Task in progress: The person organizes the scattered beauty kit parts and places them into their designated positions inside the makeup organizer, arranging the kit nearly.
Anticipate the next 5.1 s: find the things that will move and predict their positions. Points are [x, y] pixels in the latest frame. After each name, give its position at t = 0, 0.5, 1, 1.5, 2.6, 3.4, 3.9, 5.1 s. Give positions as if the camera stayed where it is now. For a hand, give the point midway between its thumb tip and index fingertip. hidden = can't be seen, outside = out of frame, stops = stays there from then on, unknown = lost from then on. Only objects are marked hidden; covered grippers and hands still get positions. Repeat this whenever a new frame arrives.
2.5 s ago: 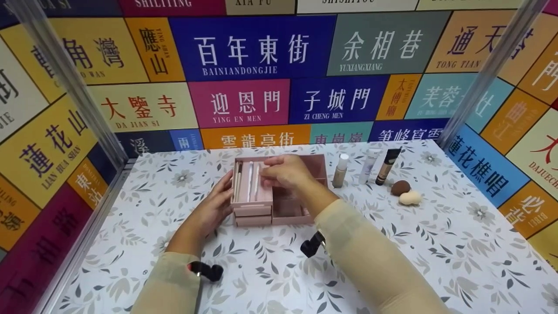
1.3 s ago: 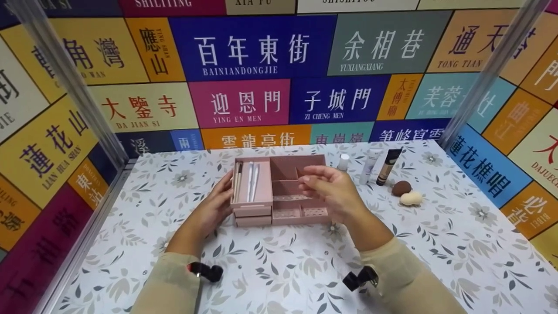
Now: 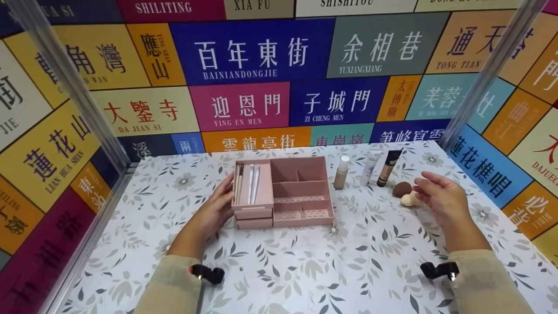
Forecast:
cream gourd-shaped makeup sponge: [409, 200] [409, 200] [411, 199] [405, 187] [326, 192] [294, 196] [290, 204] [289, 215]
right hand: [422, 172] [423, 183] [419, 190] [414, 177] [337, 187] [304, 190] [300, 199] [298, 205]

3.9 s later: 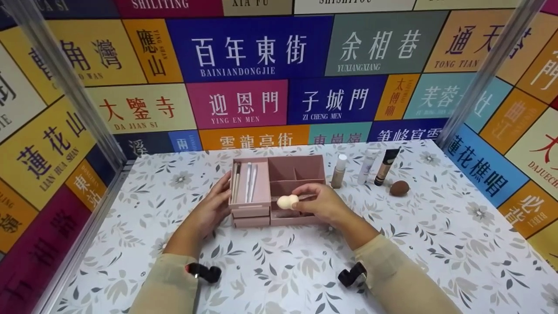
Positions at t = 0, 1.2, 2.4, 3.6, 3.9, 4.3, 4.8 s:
right hand: [297, 197] [296, 204] [357, 171] [414, 173] [411, 177] [407, 180] [406, 181]

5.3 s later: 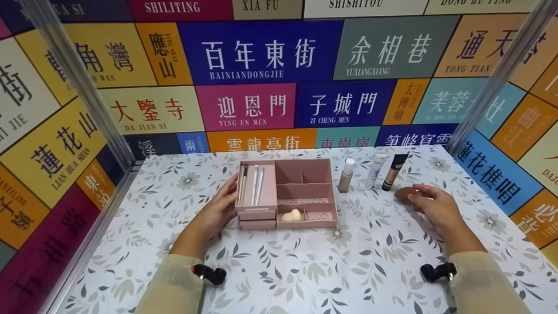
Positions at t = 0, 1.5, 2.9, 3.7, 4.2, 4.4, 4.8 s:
brown egg-shaped makeup sponge: [405, 194] [330, 187] [319, 212] stops
right hand: [414, 185] [341, 184] [326, 209] [352, 179] [400, 151] [411, 146] [407, 150]

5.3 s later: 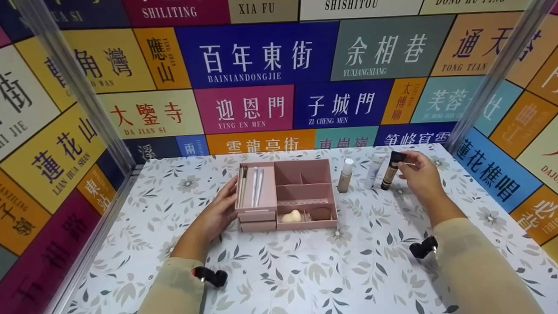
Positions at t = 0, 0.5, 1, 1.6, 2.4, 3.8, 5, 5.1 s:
black and tan foundation tube: [392, 171] [392, 173] [367, 170] [325, 164] [285, 166] [280, 172] stops
right hand: [404, 154] [405, 153] [381, 150] [338, 144] [294, 149] [315, 160] [387, 157] [389, 156]

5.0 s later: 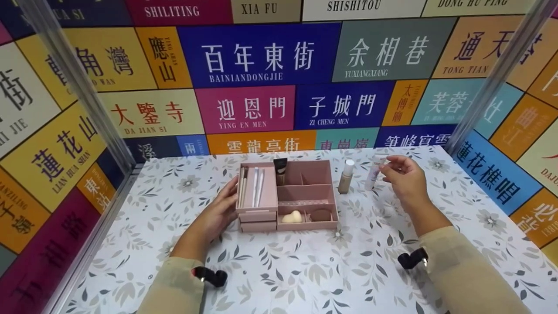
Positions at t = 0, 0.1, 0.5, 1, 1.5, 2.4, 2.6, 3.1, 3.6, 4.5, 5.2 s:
white and lilac cosmetic tube: [374, 173] [374, 173] [374, 172] [373, 172] [373, 174] [349, 179] [339, 176] [313, 167] [298, 162] [296, 171] [297, 173]
right hand: [388, 158] [390, 157] [389, 154] [384, 155] [384, 156] [360, 160] [350, 157] [323, 150] [308, 145] [302, 161] [327, 156]

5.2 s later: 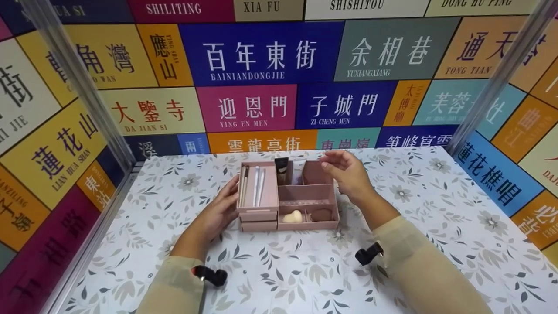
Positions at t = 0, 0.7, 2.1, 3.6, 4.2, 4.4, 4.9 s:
beige foundation bottle with white cap: [348, 176] [348, 176] [346, 177] [329, 156] [322, 165] [319, 170] [317, 176]
right hand: [328, 156] [357, 161] [352, 165] [336, 145] [327, 150] [326, 155] [320, 164]

